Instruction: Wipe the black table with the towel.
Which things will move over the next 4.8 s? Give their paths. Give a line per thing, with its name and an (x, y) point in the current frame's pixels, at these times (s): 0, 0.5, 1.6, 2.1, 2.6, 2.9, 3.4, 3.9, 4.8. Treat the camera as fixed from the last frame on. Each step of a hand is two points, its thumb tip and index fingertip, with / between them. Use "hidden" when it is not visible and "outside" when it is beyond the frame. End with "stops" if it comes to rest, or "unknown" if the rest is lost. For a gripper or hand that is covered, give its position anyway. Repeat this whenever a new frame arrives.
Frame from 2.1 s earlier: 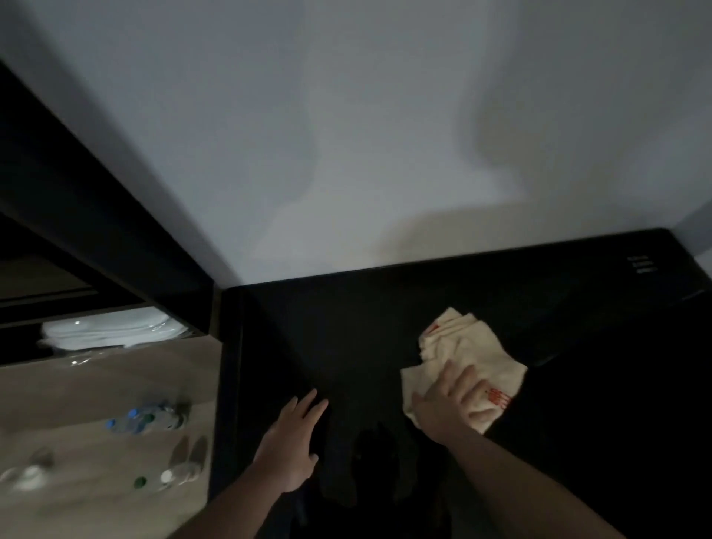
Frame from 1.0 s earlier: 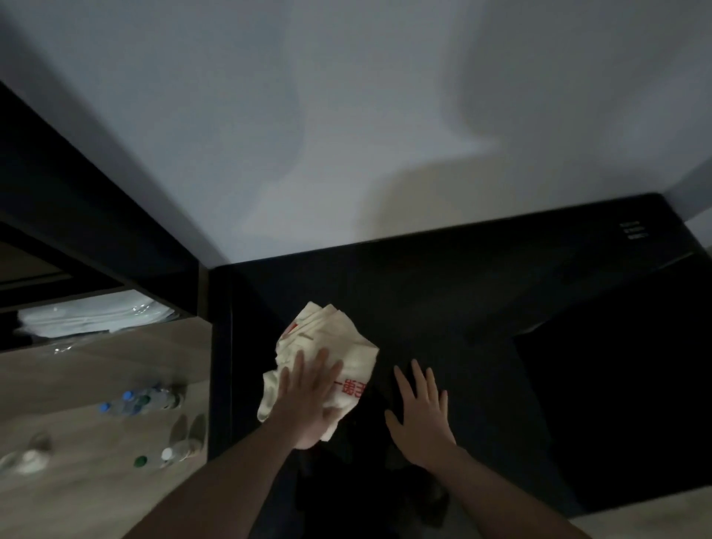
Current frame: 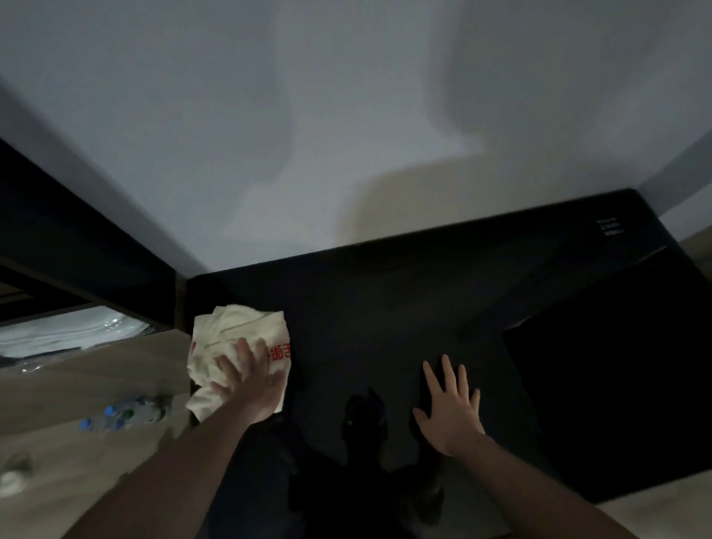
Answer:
cream towel with red print: (239, 358) (374, 353) (482, 319) (625, 278) (656, 301) (673, 262) (638, 258) (542, 291) (518, 287)
left hand: (280, 367)/(257, 342) (397, 338)/(370, 330) (417, 343)/(410, 323) (493, 365)/(494, 309) (494, 361)/(492, 288) (498, 359)/(500, 283) (495, 357)/(491, 292) (405, 372)/(397, 306) (388, 369)/(375, 320)
right hand: (414, 406)/(428, 360) (470, 389)/(479, 344) (476, 344)/(472, 306) (598, 297)/(614, 269) (616, 307)/(646, 291) (632, 266)/(660, 252) (592, 267)/(617, 252) (512, 308)/(532, 281) (478, 301)/(506, 278)

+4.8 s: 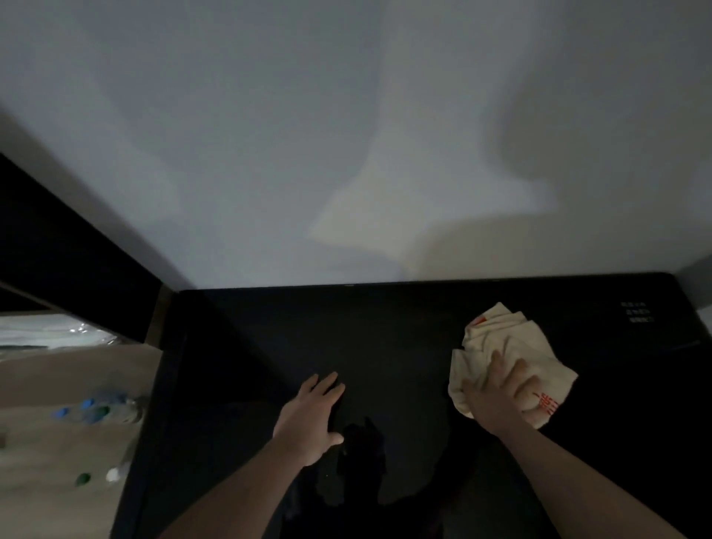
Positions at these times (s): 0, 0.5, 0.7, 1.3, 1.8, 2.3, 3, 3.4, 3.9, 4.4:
cream towel with red print: (511, 368) (285, 387) (267, 398) (277, 393) (198, 386) (181, 349) (332, 351) (399, 347) (395, 351) (527, 351)
left hand: (345, 434)/(344, 374) (185, 448)/(197, 409) (182, 442)/(196, 400) (311, 423)/(305, 376) (233, 408)/(221, 365) (212, 363)/(201, 330) (366, 367)/(363, 361) (376, 335)/(379, 345) (328, 366)/(335, 353) (451, 389)/(445, 339)
right hand: (462, 374)/(500, 354) (237, 409)/(276, 375) (248, 411)/(278, 374) (361, 426)/(383, 381) (315, 423)/(337, 374) (303, 428)/(331, 375) (446, 401)/(459, 357) (426, 370)/(440, 326) (376, 371)/(389, 326) (511, 366)/(523, 328)

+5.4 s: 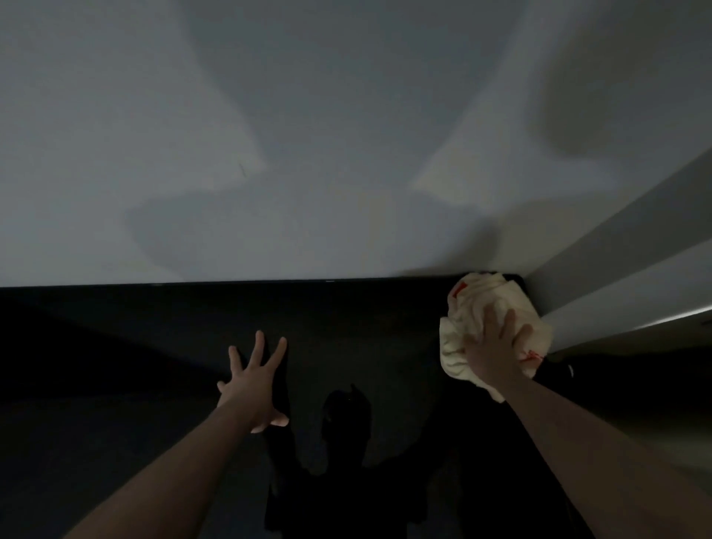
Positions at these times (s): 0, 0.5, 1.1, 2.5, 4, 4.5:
cream towel with red print: (493, 332) (394, 323) (502, 318) (326, 337) (94, 368) (98, 332)
left hand: (287, 422)/(283, 336) (288, 421)/(284, 336) (289, 422)/(286, 337) outside outside outside
right hand: (466, 335)/(490, 307) (371, 331)/(380, 296) (480, 319)/(496, 295) (271, 340)/(322, 316) (65, 392)/(96, 345) (51, 354)/(83, 308)

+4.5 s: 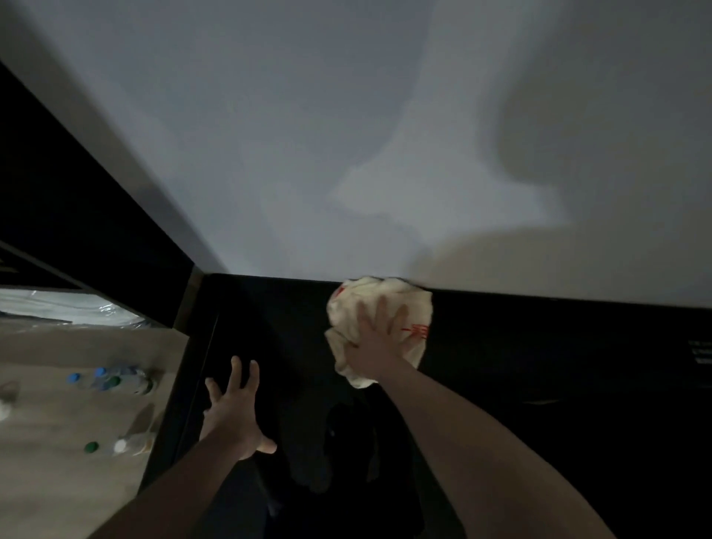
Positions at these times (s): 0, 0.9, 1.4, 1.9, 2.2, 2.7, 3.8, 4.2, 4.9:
cream towel with red print: (378, 328) (562, 381) outside outside outside outside outside (660, 500) (417, 434)
left hand: (273, 446)/(252, 356) (435, 448)/(435, 371) (510, 441)/(504, 358) (512, 453)/(501, 373) (476, 486)/(489, 401) (479, 476)/(497, 388) outside/(437, 482) (447, 491)/(456, 421) (320, 470)/(327, 406)
right hand: (341, 344)/(358, 304) (534, 396)/(549, 359) (683, 370)/(707, 348) outside (665, 507)/outside (686, 445)/outside outside (601, 480)/(648, 469) (370, 474)/(398, 409)

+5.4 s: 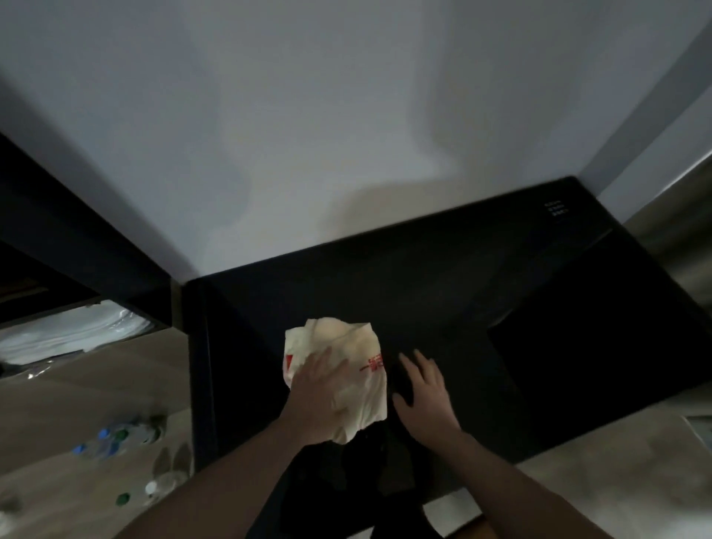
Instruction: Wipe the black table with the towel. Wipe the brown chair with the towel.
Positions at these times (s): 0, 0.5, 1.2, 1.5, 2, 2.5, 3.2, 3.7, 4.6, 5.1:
cream towel with red print: (336, 377) (339, 357) (240, 465) (268, 508) (425, 477) (512, 414) (426, 496) outside outside outside
left hand: (353, 411)/(346, 356) (372, 371)/(360, 329) (273, 493)/(260, 436) (300, 508)/(298, 470) (410, 449)/(412, 464) (338, 455)/(345, 439) outside/(287, 529) outside outside outside
right hand: (395, 392)/(404, 351) (422, 391)/(431, 351) (386, 473)/(406, 431) (389, 537)/(410, 487) (397, 501)/(426, 450) (469, 400)/(506, 374) (390, 501)/(394, 454) outside outside outside

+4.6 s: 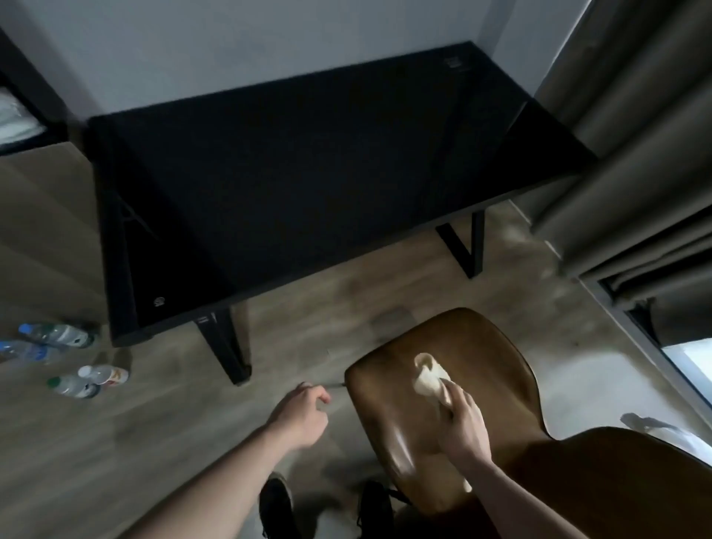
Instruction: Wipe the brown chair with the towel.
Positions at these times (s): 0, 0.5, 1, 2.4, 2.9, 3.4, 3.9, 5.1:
cream towel with red print: (434, 383) (430, 436) (394, 425) (430, 458) (407, 368) (415, 426) (432, 387) (419, 402)
left hand: (313, 408)/(329, 395) (378, 377)/(360, 356) (335, 411)/(328, 400) (345, 442)/(337, 416) (353, 437)/(338, 407) stops
right hand: (440, 406)/(436, 384) (400, 426)/(416, 403) (362, 438)/(367, 407) (389, 463)/(398, 430) (370, 371)/(381, 346) (381, 438)/(387, 405) (394, 386)/(408, 361) (383, 400)/(396, 374)

